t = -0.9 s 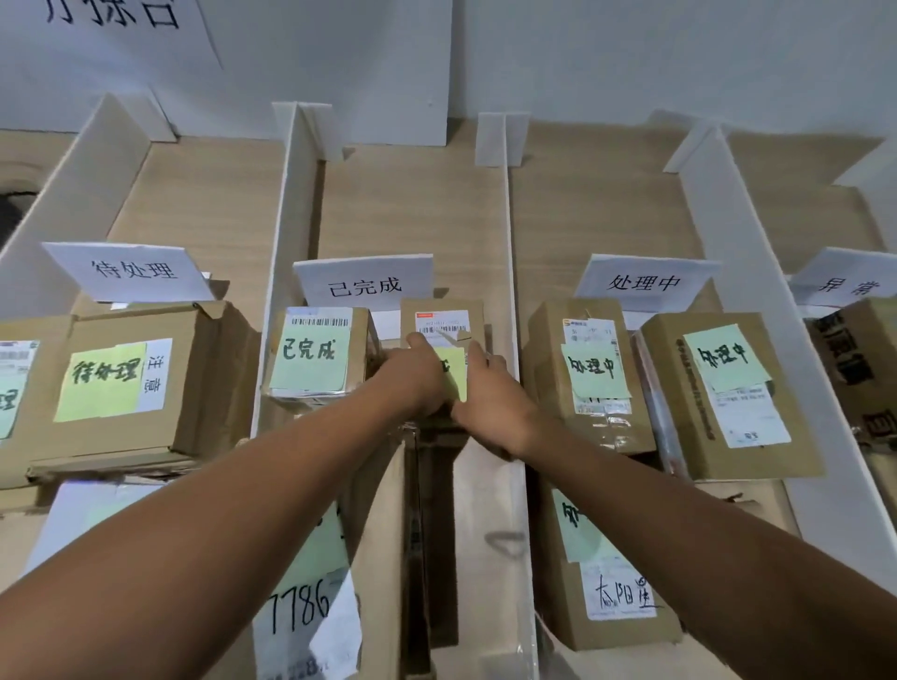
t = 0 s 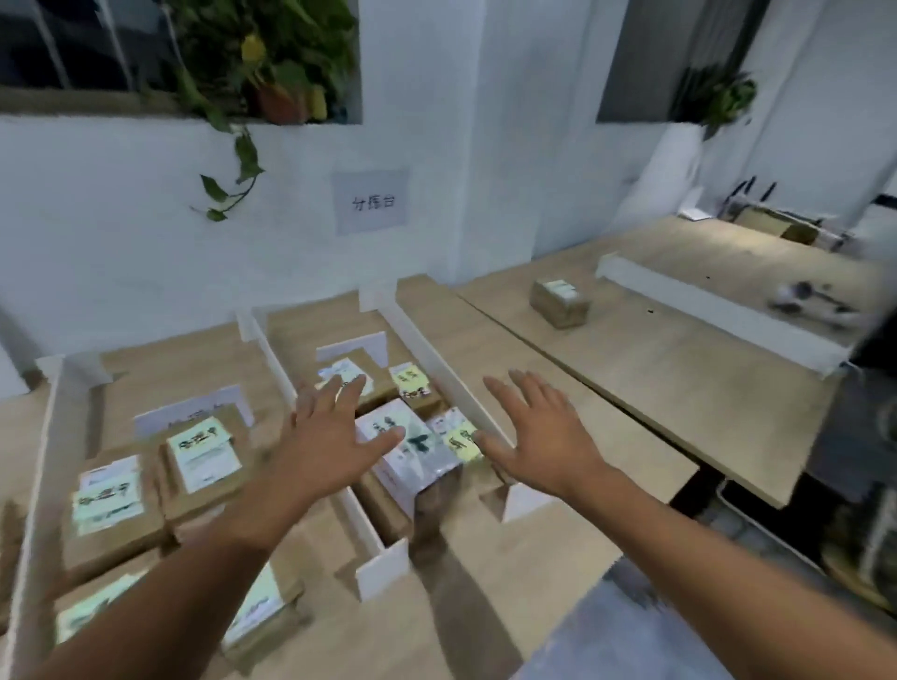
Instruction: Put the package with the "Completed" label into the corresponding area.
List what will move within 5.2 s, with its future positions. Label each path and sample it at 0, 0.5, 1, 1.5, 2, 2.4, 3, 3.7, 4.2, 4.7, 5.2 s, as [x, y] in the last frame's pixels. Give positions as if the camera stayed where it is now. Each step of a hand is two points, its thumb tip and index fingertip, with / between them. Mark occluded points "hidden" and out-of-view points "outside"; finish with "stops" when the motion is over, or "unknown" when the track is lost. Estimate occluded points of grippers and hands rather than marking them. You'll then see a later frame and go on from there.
small cardboard box with green 已完成 (Completed) note: [559, 303] [559, 303] [559, 303] [559, 303] [560, 300] [569, 300] [522, 276] [308, 475] [36, 530] outside outside
left hand: [403, 428]/[360, 374] [631, 369]/[575, 337] [638, 304]/[598, 293] [588, 293]/[556, 287] [567, 295]/[550, 290] [577, 297]/[557, 290] [554, 271]/[527, 266] [375, 488]/[290, 509] [46, 533]/outside outside outside
right hand: [478, 430]/[489, 374] [695, 391]/[693, 356] [696, 316]/[695, 296] [623, 294]/[621, 282] [581, 297]/[579, 287] [590, 299]/[588, 290] [562, 276]/[551, 253] [392, 467]/[353, 399] [92, 521]/[80, 453] outside outside

